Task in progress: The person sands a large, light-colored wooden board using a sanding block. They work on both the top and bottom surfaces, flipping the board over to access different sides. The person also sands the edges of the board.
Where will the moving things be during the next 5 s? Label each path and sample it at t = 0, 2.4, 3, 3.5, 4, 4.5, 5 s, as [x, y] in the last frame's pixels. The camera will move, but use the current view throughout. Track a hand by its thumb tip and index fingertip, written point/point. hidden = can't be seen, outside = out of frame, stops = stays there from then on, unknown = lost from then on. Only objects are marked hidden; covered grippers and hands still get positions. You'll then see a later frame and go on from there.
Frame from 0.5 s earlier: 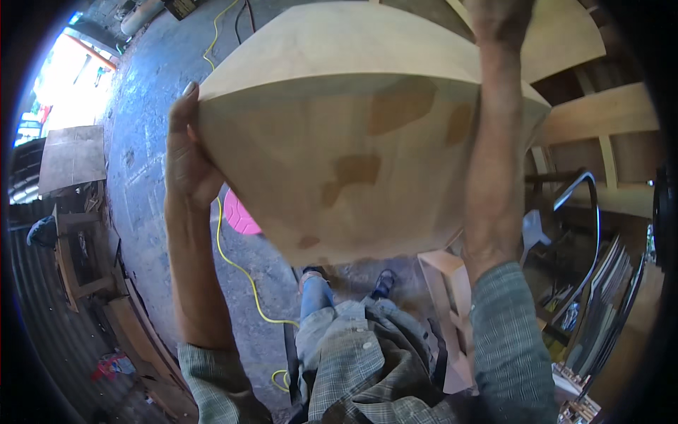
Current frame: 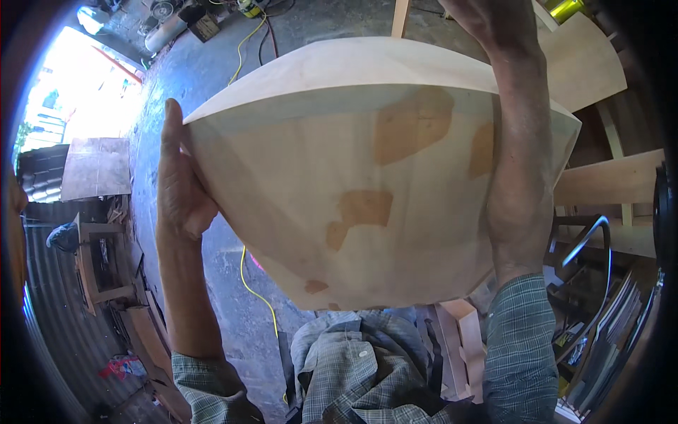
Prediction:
light-colored wooden cabinet: [366, 175] [398, 72] [456, 52] [425, 15] [370, 7] outside outside
left hand: [167, 102]/[232, 107] [322, 30]/[311, 34] outside outside outside outside outside

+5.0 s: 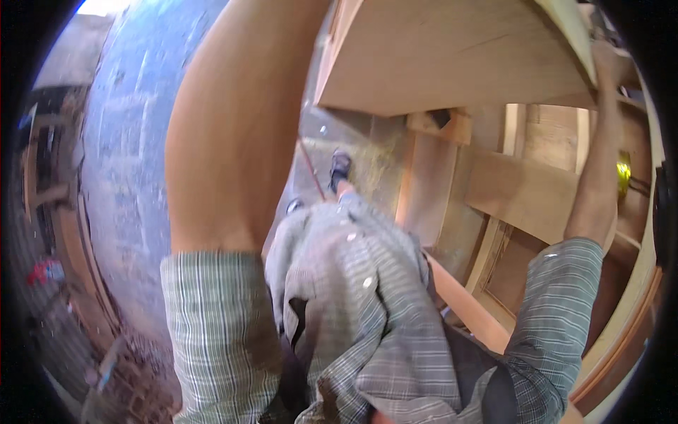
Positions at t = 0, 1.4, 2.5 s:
light-colored wooden cabinet: [456, 55] outside outside
blue-gray sanding block: hidden outside [555, 59]

